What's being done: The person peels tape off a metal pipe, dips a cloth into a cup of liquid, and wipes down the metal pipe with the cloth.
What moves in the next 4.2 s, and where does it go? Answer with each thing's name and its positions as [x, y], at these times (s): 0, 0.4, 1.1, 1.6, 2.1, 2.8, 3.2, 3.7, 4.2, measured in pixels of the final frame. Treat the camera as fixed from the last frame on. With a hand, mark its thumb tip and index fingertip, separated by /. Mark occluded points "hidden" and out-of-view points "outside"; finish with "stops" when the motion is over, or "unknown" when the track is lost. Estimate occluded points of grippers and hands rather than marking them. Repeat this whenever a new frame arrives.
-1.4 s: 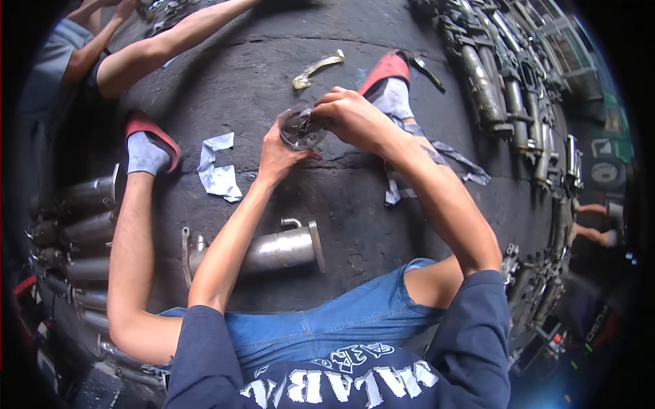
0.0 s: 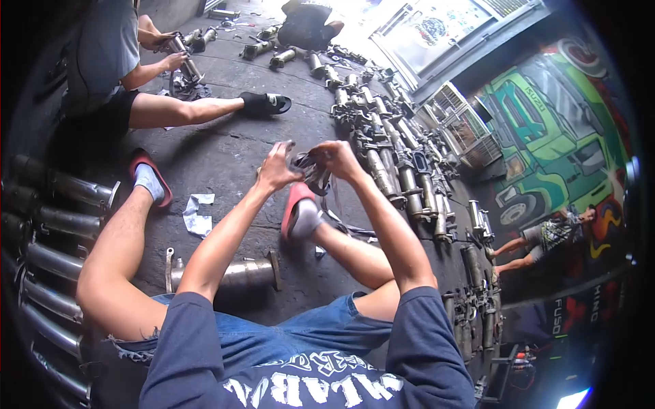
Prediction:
clear plastic cup: [301, 166] [299, 138] [255, 207] [258, 216] [259, 212] [258, 195] stops
ragged gray cloth: [320, 179] [324, 164] [281, 208] [273, 213] [271, 205] [275, 193] [282, 212] [269, 257] [270, 258]
left hand: [302, 175]/[290, 142] [303, 152]/[289, 121] [259, 224]/[250, 189] [269, 231]/[256, 199] [271, 227]/[256, 194] [269, 207]/[250, 176] [268, 204]/[247, 173] [267, 204]/[251, 171] [206, 223]/[192, 202]
right hand: [318, 158]/[310, 151] [322, 136]/[311, 129] [273, 199]/[266, 190] [279, 208]/[271, 199] [283, 205]/[273, 194] [284, 198]/[279, 183] [298, 221]/[286, 207] [276, 269]/[260, 258] [276, 271]/[263, 258]

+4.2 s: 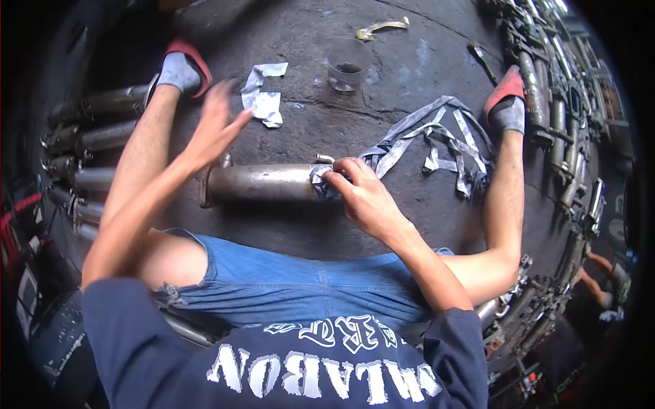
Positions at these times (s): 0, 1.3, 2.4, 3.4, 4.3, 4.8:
ragged gray cloth: [343, 176] [420, 169] [484, 160] [372, 179] [387, 153] [319, 138]
flanged steel pipe: [271, 183] [344, 169] [355, 173] [343, 163] [330, 164] [325, 163]
left hand: [251, 113]/[234, 84] [277, 149]/[269, 156] [276, 156]/[269, 161] [261, 142]/[259, 148] [261, 142]/[263, 156] [253, 146]/[262, 159]
right hand: [347, 196]/[329, 175] [424, 178]/[421, 162] [506, 165]/[512, 158] [310, 179]/[310, 168] [352, 157]/[348, 149] [316, 165]/[308, 148]

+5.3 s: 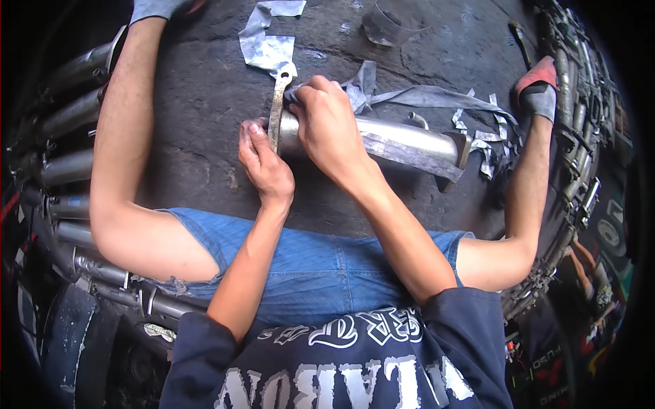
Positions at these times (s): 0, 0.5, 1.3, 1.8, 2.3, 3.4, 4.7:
ragged gray cloth: [353, 94] [323, 109] [402, 128] [376, 117] [335, 112] [340, 109] [362, 98]
flanged steel pipe: [368, 141] [360, 142] [352, 136] [364, 131] [368, 133] [358, 136] [363, 131]
left hand: [253, 124]/[271, 125] [236, 134]/[267, 122] [238, 120]/[267, 116] [239, 107]/[269, 108] [232, 110]/[265, 107] [276, 155]/[264, 141] [278, 153]/[265, 140]
right hand: [305, 108]/[303, 104] [325, 129]/[321, 117] [397, 185]/[389, 154] [371, 143]/[359, 116] [293, 145]/[289, 116] [305, 142]/[294, 119] [299, 93]/[300, 89]

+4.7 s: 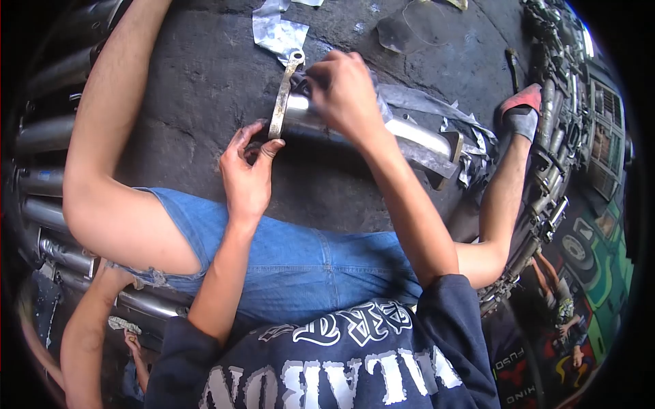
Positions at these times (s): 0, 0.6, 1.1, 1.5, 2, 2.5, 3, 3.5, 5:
ragged gray cloth: [374, 97] [314, 78] [347, 75] [341, 78] [343, 81] [348, 78] [300, 60] [300, 72] [291, 61]
right hand: [312, 81]/[313, 77] [319, 81]/[316, 68] [294, 67]/[288, 55] [296, 92]/[281, 81] [296, 87]/[282, 76] [300, 73]/[292, 64] [293, 59]/[289, 53] [299, 86]/[288, 74] [296, 69]/[290, 60]

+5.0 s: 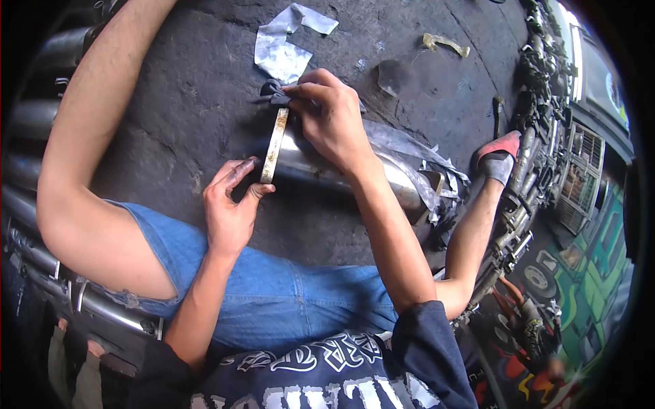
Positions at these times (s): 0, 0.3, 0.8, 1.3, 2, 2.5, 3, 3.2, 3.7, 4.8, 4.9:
ragged gray cloth: [292, 95] [293, 90] [313, 100] [288, 103] [302, 119] [321, 167] [519, 297] [519, 295] [402, 194] [414, 188] [422, 187]
right hand: [296, 104]/[291, 93] [309, 96]/[300, 87] [317, 97]/[306, 80] [300, 116]/[282, 99] [308, 134]/[275, 116] [308, 227]/[292, 198] [527, 338]/[536, 336] [534, 313]/[544, 306] [345, 183]/[352, 168] [357, 166]/[360, 160] [407, 172]/[409, 169]

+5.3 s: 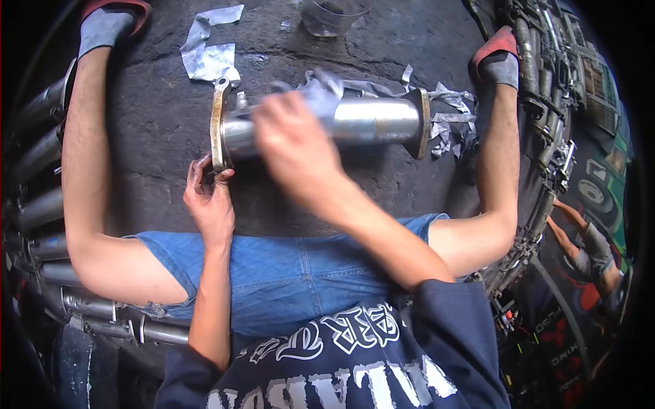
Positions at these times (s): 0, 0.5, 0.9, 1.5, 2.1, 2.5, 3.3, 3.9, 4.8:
ragged gray cloth: [317, 97] [534, 178] [574, 198] [364, 109] [383, 79] [309, 97] [352, 74] [266, 99] [269, 89]
flanged steel pipe: [322, 125] [325, 116] [331, 111] [322, 107] [326, 103] [323, 99] [313, 108] [324, 101] [323, 101]
left hand: [223, 166]/[217, 153] [222, 149]/[216, 143] [219, 141]/[214, 138] [216, 138]/[206, 125] [216, 132]/[214, 126] [219, 129]/[216, 128] [207, 130]/[216, 122] [205, 137]/[208, 125] [207, 129]/[209, 120]
right hand: [270, 137]/[266, 127] [581, 207]/[586, 194] [600, 233]/[603, 229] [282, 140]/[277, 117] [348, 137]/[342, 106] [253, 151]/[237, 127] [345, 100]/[330, 74] [237, 137]/[228, 126] [231, 104]/[225, 98]

